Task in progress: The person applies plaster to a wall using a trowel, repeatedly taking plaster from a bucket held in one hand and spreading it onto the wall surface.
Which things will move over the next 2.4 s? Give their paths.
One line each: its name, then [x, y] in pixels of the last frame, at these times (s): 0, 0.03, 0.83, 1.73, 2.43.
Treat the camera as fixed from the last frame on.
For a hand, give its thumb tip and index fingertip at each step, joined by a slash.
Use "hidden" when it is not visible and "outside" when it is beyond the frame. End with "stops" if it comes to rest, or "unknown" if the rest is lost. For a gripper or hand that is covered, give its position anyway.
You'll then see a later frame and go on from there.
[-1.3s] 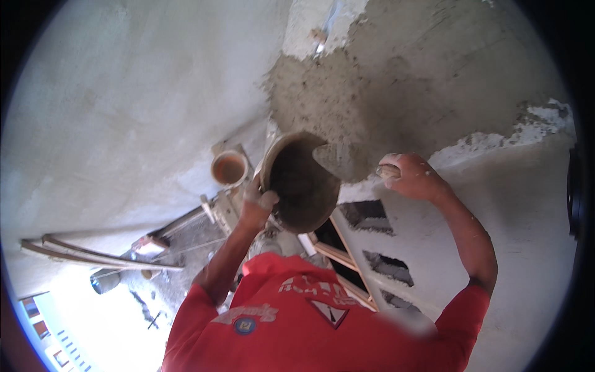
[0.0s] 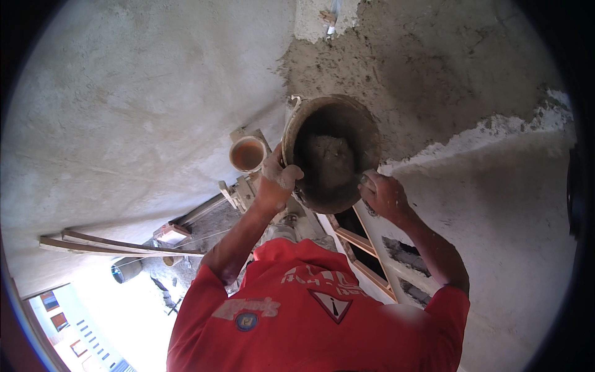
plaster bucket: [331, 153] [330, 153] [295, 144] [320, 158] [350, 157]
trowel with wooden handle: [338, 167] [340, 166] outside [364, 146] [369, 169]
left hand: [296, 173]/[301, 144] [296, 172]/[301, 144] [267, 172]/[266, 141] [290, 174]/[293, 148] [321, 165]/[324, 141]
right hand: [362, 188]/[365, 173] [363, 186]/[367, 172] [449, 43]/[430, 10] [410, 160]/[406, 142] [396, 189]/[392, 180]

